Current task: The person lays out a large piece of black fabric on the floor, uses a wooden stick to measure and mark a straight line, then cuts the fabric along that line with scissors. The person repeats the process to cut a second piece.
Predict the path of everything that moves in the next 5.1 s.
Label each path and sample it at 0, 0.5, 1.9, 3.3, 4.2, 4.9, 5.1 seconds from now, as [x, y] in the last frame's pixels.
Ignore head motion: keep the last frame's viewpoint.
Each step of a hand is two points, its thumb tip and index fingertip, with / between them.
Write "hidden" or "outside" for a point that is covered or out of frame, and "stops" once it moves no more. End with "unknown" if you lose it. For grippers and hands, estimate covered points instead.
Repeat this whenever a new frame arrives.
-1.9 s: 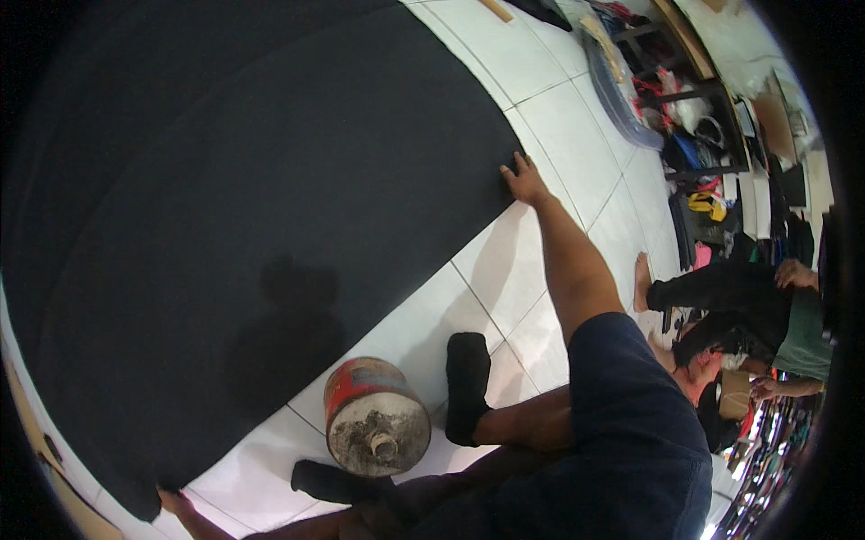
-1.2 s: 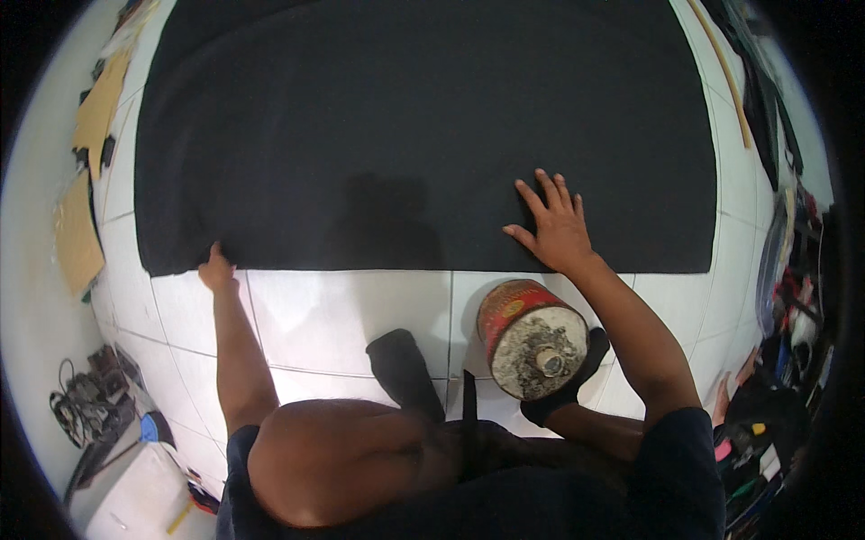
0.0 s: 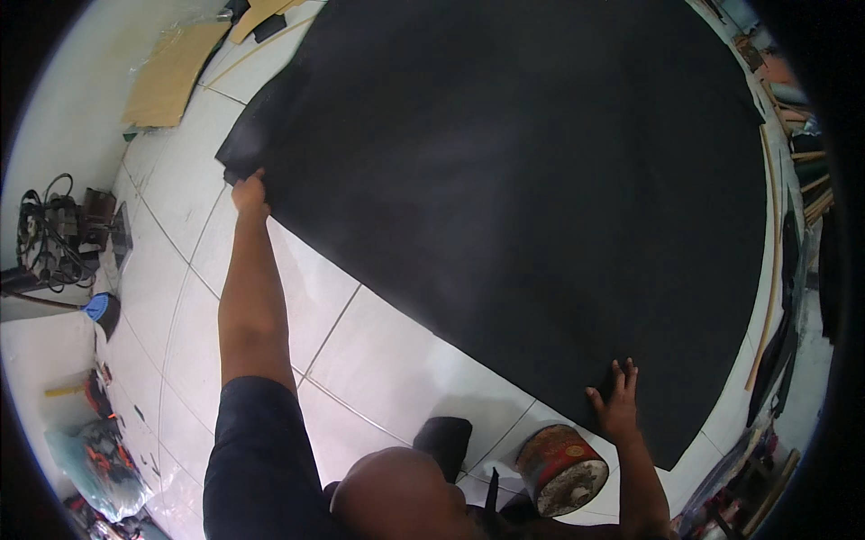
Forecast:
large black fabric sheet: [541, 155] [539, 168] [605, 77] stops
red cement-filled can: [561, 470] [561, 470] [561, 470] [632, 364] [628, 355] stops
left hand: [262, 163]/[255, 166] [260, 170]/[259, 186] [491, 309]/[503, 270] [497, 325]/[501, 271] [701, 505]/[671, 496] unknown
right hand: [591, 394]/[618, 364] [594, 397]/[621, 367] [586, 386]/[610, 357] [631, 366]/[643, 354] outside [755, 494]/[750, 498] [756, 498]/[753, 505]

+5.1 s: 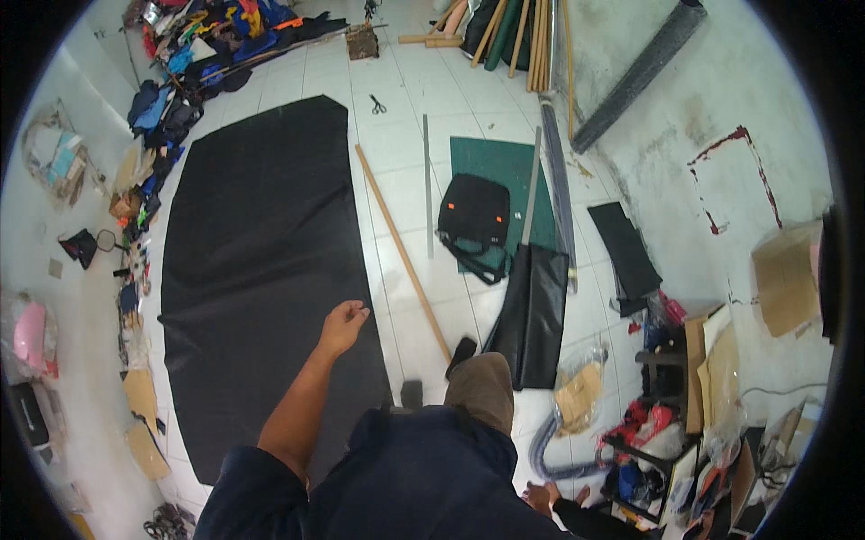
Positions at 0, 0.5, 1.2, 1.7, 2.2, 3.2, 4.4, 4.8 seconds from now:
large black fabric sheet: [264, 263] [264, 263] [264, 263] [264, 263] [264, 263] [305, 179] [318, 142] [299, 158]
left hand: [375, 314]/[369, 308] [376, 321]/[375, 338] [370, 113]/[368, 124] [428, 75]/[435, 81] [362, 171]/[362, 178] [354, 209]/[359, 219] [363, 224]/[366, 242] [363, 219]/[370, 235]
right hand: [542, 481]/[537, 490] [613, 242]/[612, 245] [424, 105]/[425, 108] [401, 49]/[411, 49] [353, 108]/[364, 103] [340, 97]/[344, 98] [349, 103]/[354, 101] [351, 100]/[356, 99]

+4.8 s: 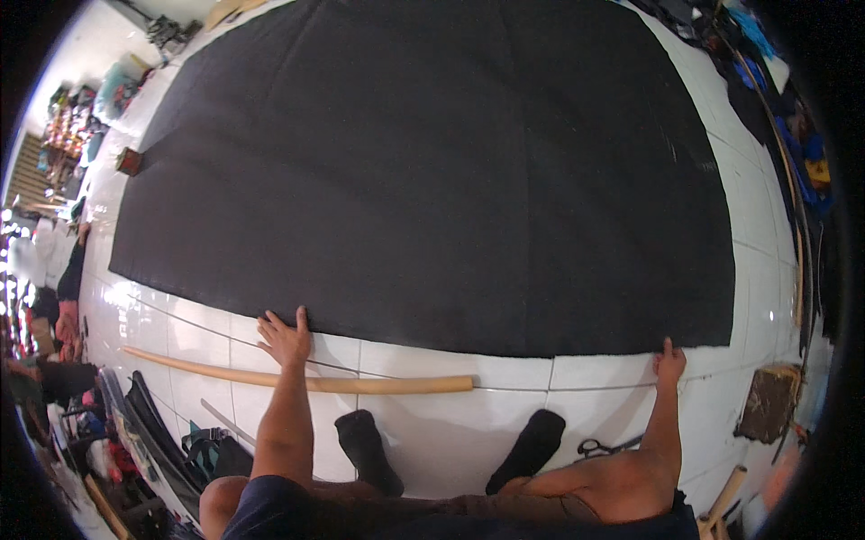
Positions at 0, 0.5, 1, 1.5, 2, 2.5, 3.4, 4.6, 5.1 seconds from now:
large black fabric sheet: [406, 155] [336, 156] stops
long tan cardboard tube: [270, 381] [270, 381] [257, 374] [242, 146] [248, 244] [234, 246] [235, 225] [582, 147] [297, 247]
left hand: [299, 312]/[264, 316] [248, 338]/[226, 327] [250, 360]/[248, 376] [257, 315]/[253, 310] [258, 360]/[255, 357] [258, 324]/[242, 323] [258, 276]/[232, 278] [314, 303]/[282, 289] [357, 332]/[332, 305]
right hand: [666, 337]/[664, 349] [512, 372]/[515, 333] [480, 393]/[461, 355] [388, 232]/[389, 204] [440, 291]/[421, 265] [423, 306]/[408, 278] [327, 257]/[315, 232] [568, 246]/[590, 228] [360, 314]/[354, 287]

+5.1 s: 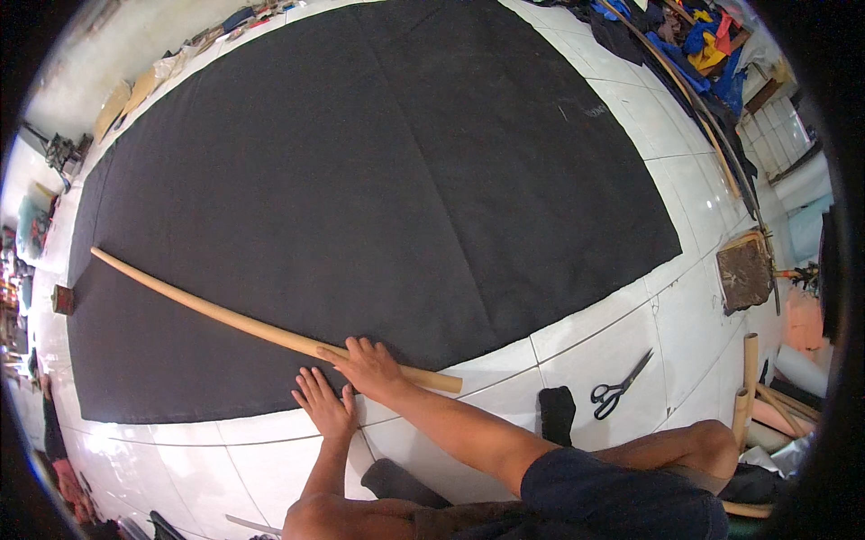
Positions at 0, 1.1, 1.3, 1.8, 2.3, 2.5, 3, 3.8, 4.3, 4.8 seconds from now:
long tan cardboard tube: [257, 328] [336, 142] [214, 239] [253, 110] [138, 181] [133, 176] [147, 168] [251, 167] [529, 127] [623, 190]
left hand: [344, 387]/[310, 372] [250, 338]/[225, 333] [223, 303]/[198, 306] [217, 290]/[192, 304] [234, 302]/[208, 316] [239, 305]/[214, 319] [239, 310]/[211, 322] [221, 292]/[197, 305] [224, 252]/[226, 234] unknown
right hand: [340, 368]/[323, 346] [462, 242]/[463, 207] [371, 255]/[353, 233] [363, 136]/[360, 118] [229, 164]/[219, 156] [212, 148]/[205, 142] [237, 161]/[229, 152] [472, 244]/[460, 220] [584, 275]/[590, 251] [613, 301]/[623, 284]

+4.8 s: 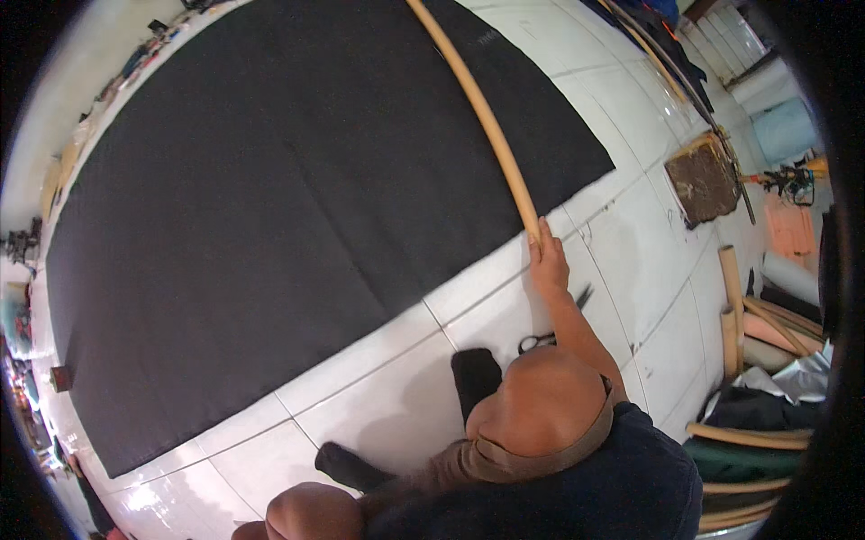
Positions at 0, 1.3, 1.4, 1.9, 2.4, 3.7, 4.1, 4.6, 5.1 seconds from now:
large black fabric sheet: [270, 202] [270, 202] [270, 202] [277, 222] [280, 238] [285, 225] [282, 225] [280, 226] [280, 214]
long tan cardboard tube: [484, 115] [640, 191] stops
black tailor's scissors: [551, 332] [551, 332] [567, 335] [572, 333] [566, 336] [444, 333] [439, 323] [436, 319] [419, 302]
right hand: [536, 239]/[547, 218] [543, 355]/[556, 360] [547, 359]/[560, 362] [544, 362]/[562, 354] [550, 365]/[567, 359] [445, 362]/[459, 367] [445, 357]/[457, 365] [447, 356]/[463, 365] [430, 339]/[440, 345]

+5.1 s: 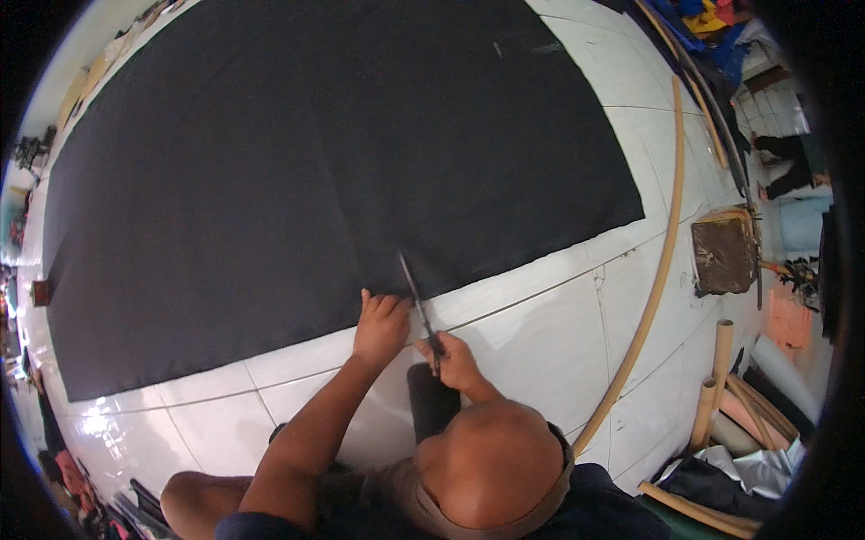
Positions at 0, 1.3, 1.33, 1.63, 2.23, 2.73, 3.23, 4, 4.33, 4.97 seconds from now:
large black fabric sheet: [291, 175] [290, 155] [286, 159] [272, 153] [278, 155] [293, 147] [300, 132] [384, 97] [356, 93] [288, 123]
black tailor's scissors: [419, 308] [403, 266] [406, 261] [398, 240] [397, 221] [380, 189] [368, 135] [350, 106] [352, 112] [354, 103]
left hand: [404, 318]/[408, 302] [406, 339]/[408, 305] [405, 340]/[404, 306] [412, 344]/[408, 306] [433, 342]/[421, 292] [429, 349]/[426, 304] [426, 355]/[426, 312] [408, 361]/[398, 325] [427, 361]/[415, 317] [430, 350]/[430, 312]
right hand: [418, 344]/[427, 351] [398, 291]/[414, 310] [398, 289]/[413, 311] [391, 265]/[407, 292] [393, 242]/[408, 266] [371, 211]/[391, 239] [353, 156]/[365, 181] [330, 124]/[343, 121] [337, 126]/[346, 147] [342, 114]/[357, 141]

